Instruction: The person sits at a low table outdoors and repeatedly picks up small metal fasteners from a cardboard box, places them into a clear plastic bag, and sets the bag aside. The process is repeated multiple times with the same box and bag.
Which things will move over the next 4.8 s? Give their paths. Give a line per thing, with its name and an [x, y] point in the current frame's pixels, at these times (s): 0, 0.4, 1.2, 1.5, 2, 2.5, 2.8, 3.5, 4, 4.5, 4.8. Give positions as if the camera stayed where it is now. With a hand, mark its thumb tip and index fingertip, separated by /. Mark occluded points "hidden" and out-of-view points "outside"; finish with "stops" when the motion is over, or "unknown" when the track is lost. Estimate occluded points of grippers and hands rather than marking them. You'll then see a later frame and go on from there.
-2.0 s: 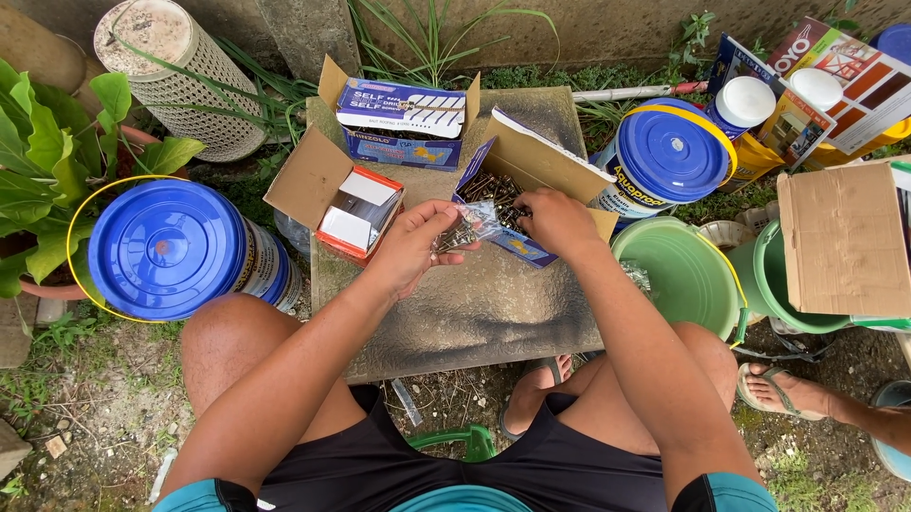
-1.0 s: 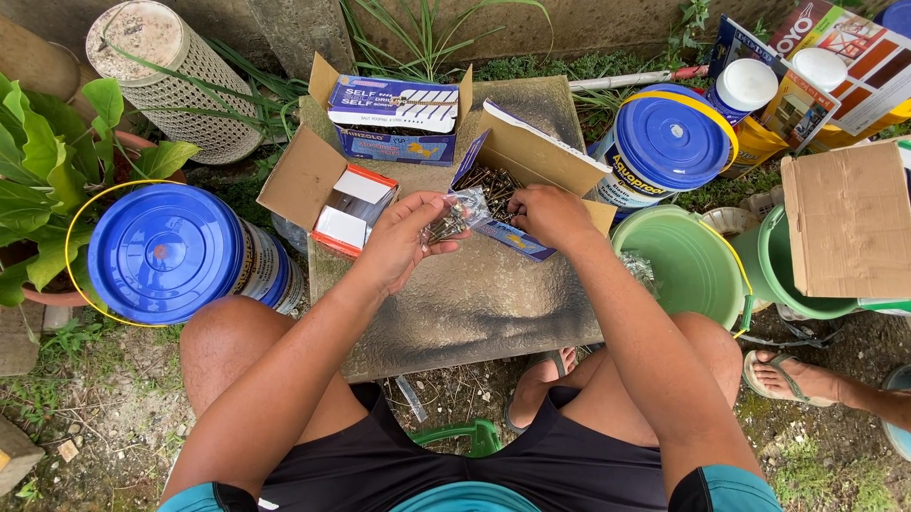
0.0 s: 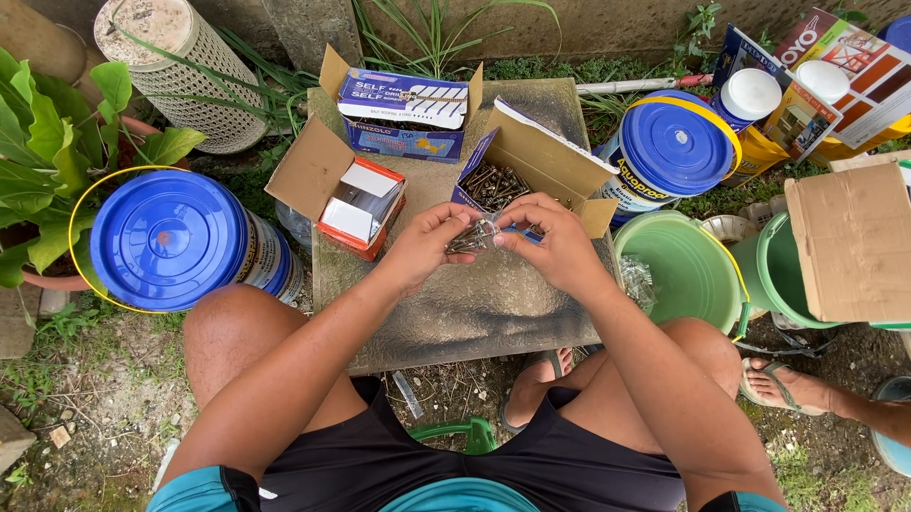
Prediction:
small clear plastic bag: [475, 235] [474, 238] [484, 240] [498, 240] [492, 231] [494, 237] [501, 247] [687, 219] hidden hidden hidden
left hand: [465, 217]/[478, 214] [470, 222]/[483, 216] [497, 252]/[500, 220] [497, 252]/[495, 240] [492, 240]/[489, 217] [483, 229]/[485, 220] [493, 231]/[498, 218] [461, 187]/[466, 182] [431, 172]/[423, 172] [367, 211]/[361, 213] [388, 215]/[370, 216]
right hand: [495, 237]/[500, 226] [491, 233]/[493, 228] [507, 232]/[500, 227] [520, 228]/[513, 214] [502, 237]/[505, 219] [508, 227]/[502, 224] [503, 237]/[498, 232] [707, 209]/[706, 212] [681, 181]/[677, 164] [536, 220]/[532, 212] [531, 231]/[531, 218]

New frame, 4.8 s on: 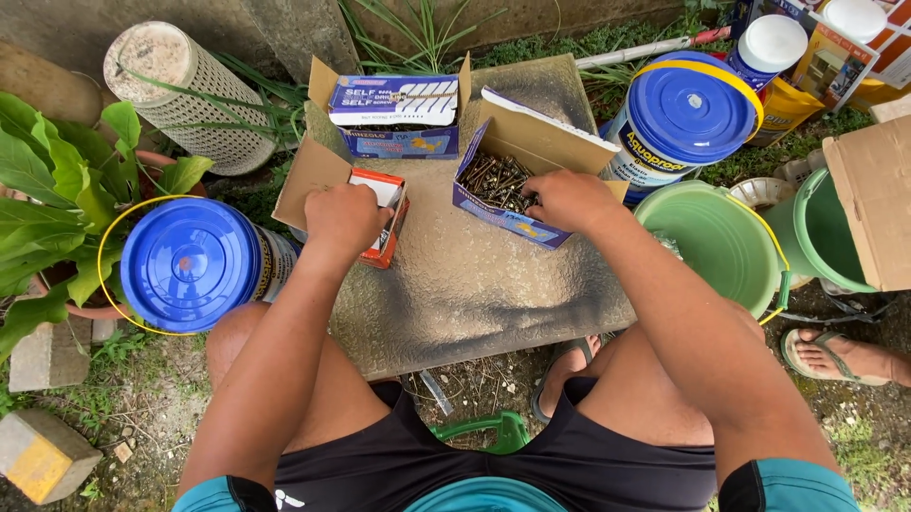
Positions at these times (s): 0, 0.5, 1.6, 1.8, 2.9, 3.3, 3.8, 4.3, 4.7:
small clear plastic bag: hidden hidden [432, 184] [453, 192] [453, 207] [467, 218] [470, 213] [473, 230] [475, 239]
left hand: [384, 212]/[367, 215] [393, 189]/[382, 192] [429, 182]/[424, 176] [439, 189]/[429, 183] [431, 181]/[438, 171] [470, 203]/[472, 192] [464, 198]/[472, 196] [471, 217]/[477, 216] [479, 233]/[484, 223]
right hand: [529, 212]/[529, 198] [532, 216]/[534, 206] [542, 164]/[538, 159] [537, 166]/[525, 170] [469, 218]/[468, 221] [484, 213]/[485, 213] [506, 201]/[497, 189] [526, 198]/[499, 193] [516, 207]/[496, 200]

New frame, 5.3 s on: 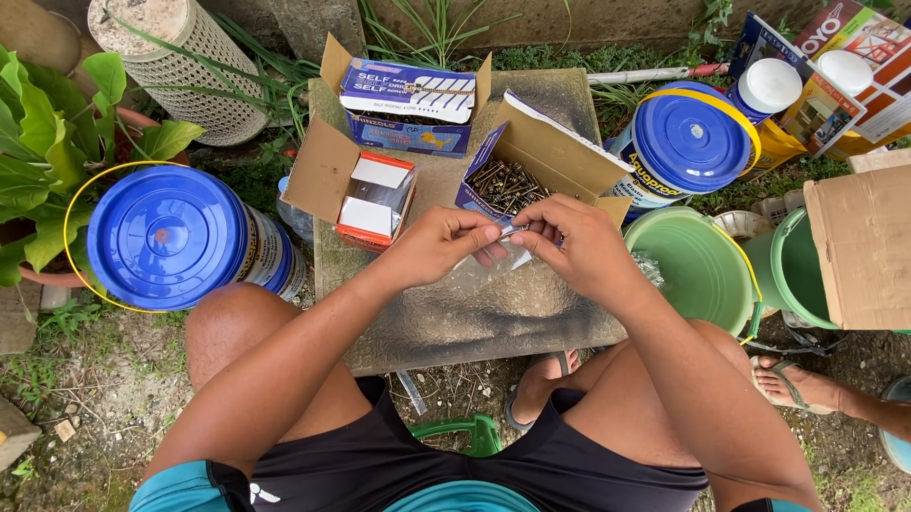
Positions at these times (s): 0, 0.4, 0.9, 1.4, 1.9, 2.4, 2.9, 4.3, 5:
small clear plastic bag: [491, 257] [487, 241] [482, 238] [475, 237] [476, 243] [475, 214] [474, 215] [479, 227] [481, 224]
left hand: [498, 230]/[509, 237] [491, 215]/[497, 221] [486, 208]/[489, 223] [486, 204]/[502, 211] [487, 217]/[496, 220] [467, 197]/[480, 202] [468, 198]/[479, 199] [476, 204]/[489, 211] [476, 205]/[487, 212]
right hand: [515, 235]/[519, 223] [511, 234]/[508, 226] [506, 233]/[502, 227] [496, 251]/[494, 234] [502, 243]/[495, 243] [542, 198]/[536, 192] [552, 208]/[539, 189] [504, 220]/[507, 214] [497, 239]/[507, 225]

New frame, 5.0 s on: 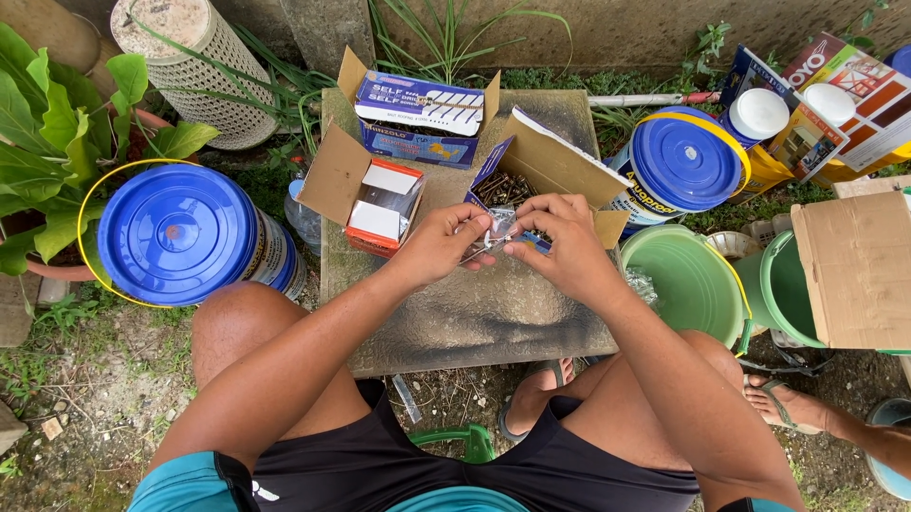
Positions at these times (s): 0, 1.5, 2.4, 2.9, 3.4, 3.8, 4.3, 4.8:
small clear plastic bag: [490, 235] [483, 214] [479, 214] [478, 210] [482, 215] [493, 227] stops
small metal screws: hidden hidden hidden [530, 199] [533, 206] [517, 219] [506, 226] hidden
left hand: [486, 216]/[496, 223] [471, 197]/[483, 203] [466, 197]/[479, 203] [466, 193]/[478, 199] [470, 198]/[483, 204] [480, 209]/[492, 215] stops
right hand: [505, 249]/[514, 236] [526, 224]/[521, 214] [525, 221]/[528, 215] [545, 182]/[542, 182] [549, 210]/[536, 202] [527, 213]/[526, 211] [514, 226]/[524, 209] [510, 233]/[509, 213]

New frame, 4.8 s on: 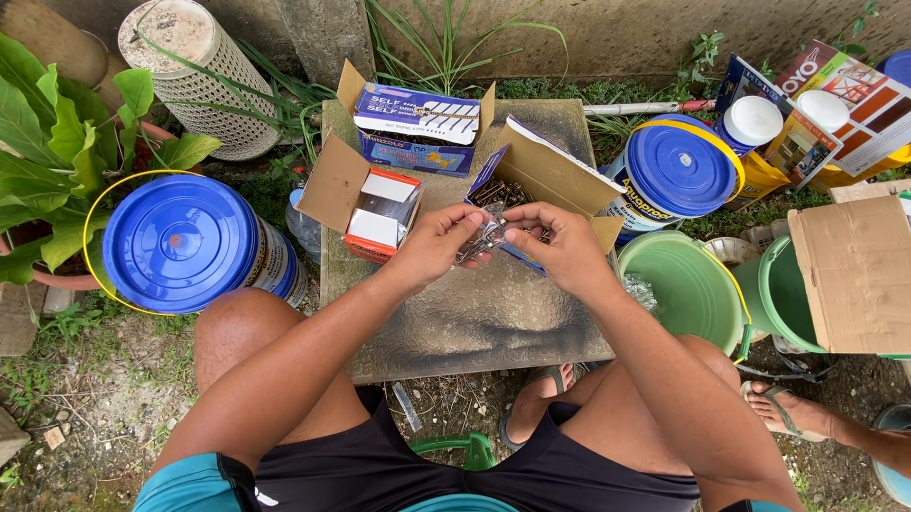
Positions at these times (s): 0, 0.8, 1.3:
left hand: [477, 212]/[491, 218] [485, 220]/[499, 221] [463, 200]/[479, 199]
right hand: [506, 236]/[505, 217] [503, 239]/[500, 233] [531, 208]/[528, 206]

